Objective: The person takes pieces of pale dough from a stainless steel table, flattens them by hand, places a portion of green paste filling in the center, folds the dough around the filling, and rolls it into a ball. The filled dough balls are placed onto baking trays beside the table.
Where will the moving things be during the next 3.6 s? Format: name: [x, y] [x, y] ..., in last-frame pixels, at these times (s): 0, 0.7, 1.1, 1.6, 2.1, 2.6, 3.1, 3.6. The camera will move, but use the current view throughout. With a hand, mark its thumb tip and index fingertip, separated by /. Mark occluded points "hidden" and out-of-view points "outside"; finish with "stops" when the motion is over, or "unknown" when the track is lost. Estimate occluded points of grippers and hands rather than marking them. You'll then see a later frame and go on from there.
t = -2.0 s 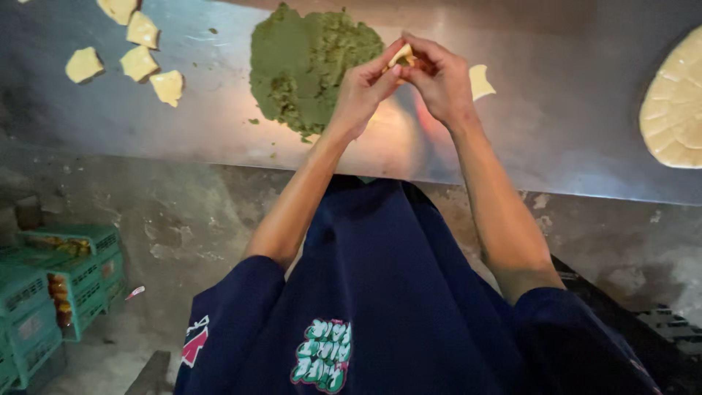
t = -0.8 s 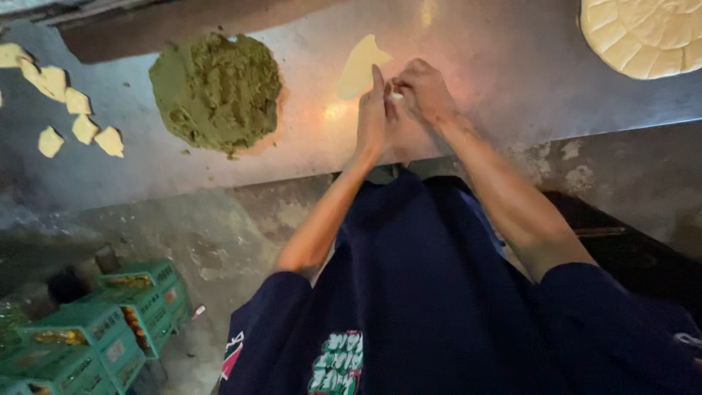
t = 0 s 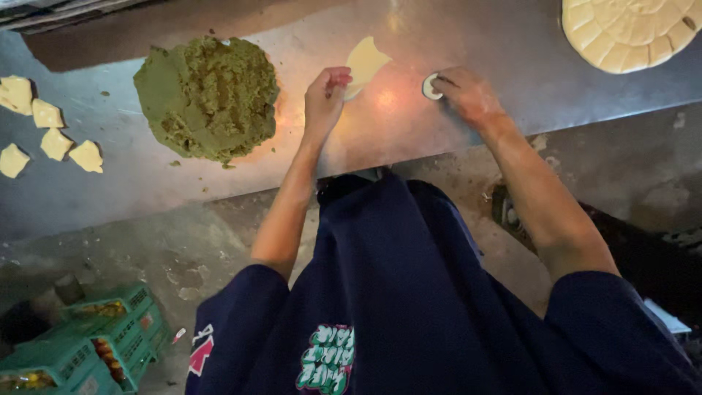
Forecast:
pale dough piece with green filling: [432, 87] [431, 83] [433, 82] [433, 82] [430, 82] [425, 79] [420, 66] [415, 70]
left hand: [344, 77]/[349, 67] [311, 121]/[314, 108] [310, 117]/[315, 105] [291, 131]/[297, 118] [358, 106]/[365, 94] [383, 92]/[390, 82] [324, 114]/[331, 100] [323, 119]/[329, 105]
right hand: [441, 93]/[430, 83] [435, 85]/[427, 80] [405, 29]/[404, 12] [443, 83]/[442, 76] [435, 82]/[430, 74] [431, 86]/[424, 74] [432, 6]/[432, 5] [416, 66]/[413, 60]

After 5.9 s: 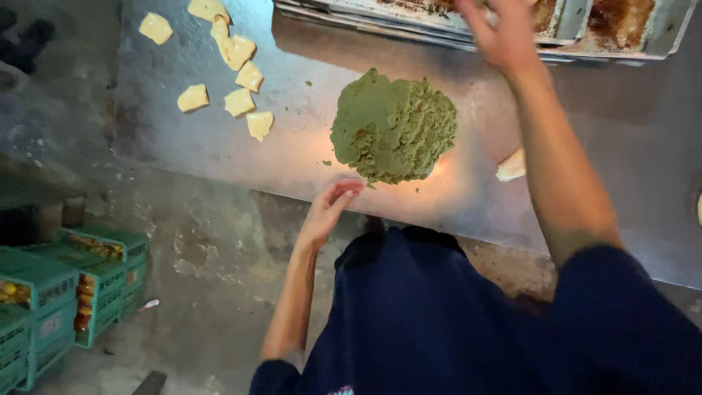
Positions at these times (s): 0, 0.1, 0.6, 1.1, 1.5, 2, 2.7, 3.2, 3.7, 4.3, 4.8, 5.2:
elongated pale dough piece: [511, 167] [511, 167] [515, 164] [479, 189] [428, 202] [372, 189] [378, 186] [400, 142] [439, 133] [524, 171] [519, 181] [521, 177]
left hand: [351, 193]/[358, 184] [385, 195]/[395, 190] [486, 175]/[495, 172] [474, 187]/[478, 177] [417, 182]/[420, 167] [364, 186]/[369, 168] [359, 175]/[377, 173] [392, 142]/[399, 132] [424, 125]/[433, 113] [520, 167]/[526, 149] [519, 177]/[523, 153] [516, 172]/[527, 156]
right hand: [460, 7]/outside [527, 75]/[529, 69] [526, 160]/[527, 149] [497, 193]/[497, 178] [443, 193]/[438, 187] [418, 91]/[416, 75] [435, 105]/[431, 93] [440, 123]/[440, 113] [448, 140]/[452, 130] [535, 184]/[541, 164] [519, 169]/[523, 160] [527, 175]/[531, 165]

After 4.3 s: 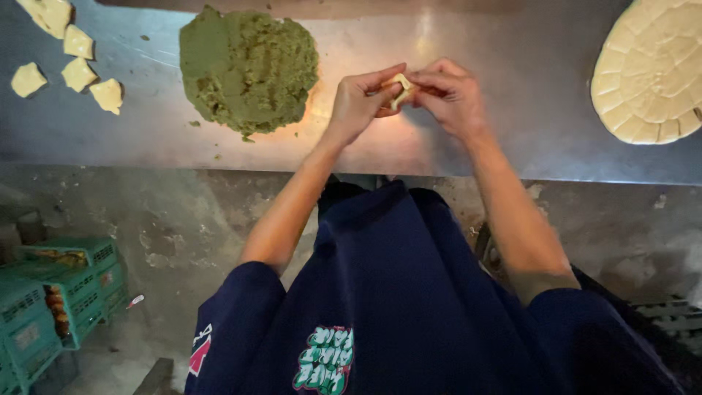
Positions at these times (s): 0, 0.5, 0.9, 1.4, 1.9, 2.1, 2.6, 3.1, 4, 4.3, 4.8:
elongated pale dough piece: [399, 90] [404, 103] [406, 98] [403, 94] [401, 94] [400, 86] [414, 82] [408, 92] stops
left hand: [398, 87]/[403, 65] [404, 99]/[397, 70] [405, 94]/[411, 74] [399, 96]/[408, 68] [394, 96]/[387, 44] [391, 105]/[385, 47] [311, 129]/[315, 114] [394, 114]/[394, 89] [419, 101]/[408, 54] [403, 111]/[393, 63] [377, 123]/[382, 111]
right hand: [407, 101]/[405, 77] [401, 90]/[401, 78] [408, 94]/[408, 82] [407, 85]/[403, 77] [402, 87]/[401, 74] [401, 90]/[398, 81] [421, 89]/[410, 75] [412, 93]/[403, 80] [413, 95]/[409, 84] [413, 49]/[412, 26] [412, 107]/[407, 95]

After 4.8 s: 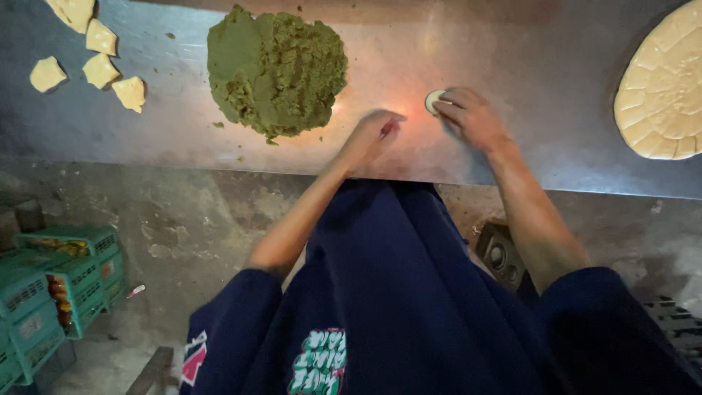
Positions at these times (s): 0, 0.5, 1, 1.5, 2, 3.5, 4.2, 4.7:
pale dough piece: hidden hidden hidden hidden hidden hidden outside [685, 185]
left hand: [400, 128]/[406, 116] [423, 111]/[423, 87] [423, 110]/[417, 96] [429, 99]/[432, 90] [426, 102]/[424, 88] [260, 154]/[266, 141] [432, 142]/[434, 135] [548, 167]/[548, 163]
right hand: [438, 115]/[434, 102] [420, 112]/[421, 104] [414, 73]/[415, 45] [433, 99]/[431, 77] [429, 107]/[423, 95] outside outside [675, 179]/[696, 169]

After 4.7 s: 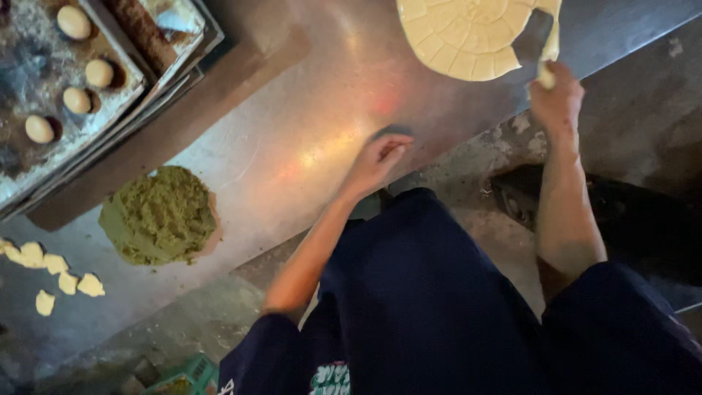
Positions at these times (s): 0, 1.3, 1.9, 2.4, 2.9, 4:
pale dough piece: [546, 72] [252, 225] [194, 254] [202, 270] hidden [162, 232]
small pale dough piece: [552, 33] [304, 137] stops
left hand: [400, 146]/[407, 139] [231, 215]/[246, 213] [166, 255]/[195, 248] [170, 263]/[194, 261] [158, 248]/[188, 258] [165, 234]/[150, 225]
right hand: [532, 74]/[545, 52] [239, 161]/[227, 147] [162, 190]/[161, 185] [167, 176]/[154, 173] [176, 174]/[171, 166] [169, 203]/[141, 198]

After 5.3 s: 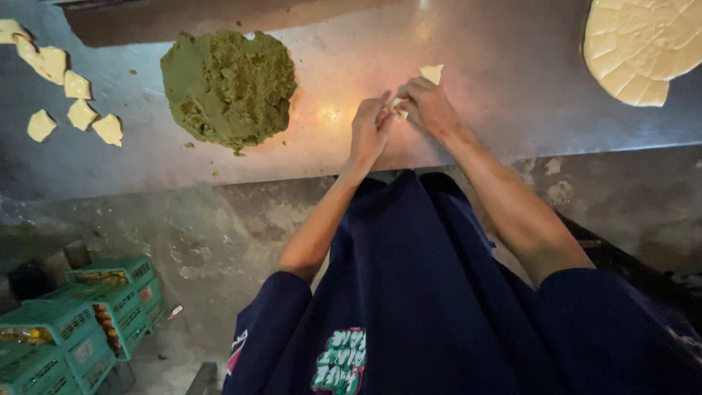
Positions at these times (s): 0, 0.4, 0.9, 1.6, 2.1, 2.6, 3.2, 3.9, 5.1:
pale dough piece: [399, 108] [403, 104] [398, 107] [461, 89] [438, 94] [438, 95] [436, 78] [436, 72] hidden
small pale dough piece: [432, 74] [432, 74] [432, 74] [412, 92] [320, 149] [320, 139] [315, 153] [305, 160] [211, 164]
left hand: [395, 109]/[392, 91] [401, 103]/[405, 82] [391, 111]/[374, 71] [419, 93]/[422, 78] [327, 148]/[324, 139] [327, 142]/[325, 130] [320, 153]/[317, 144] [292, 150]/[306, 144] [191, 146]/[216, 158]
right hand: [396, 105]/[394, 93] [402, 99]/[399, 89] [397, 104]/[393, 88] [463, 91]/[457, 79] [445, 91]/[439, 83] [444, 90]/[440, 83] [441, 81]/[436, 70] [413, 34]/[425, 12] outside

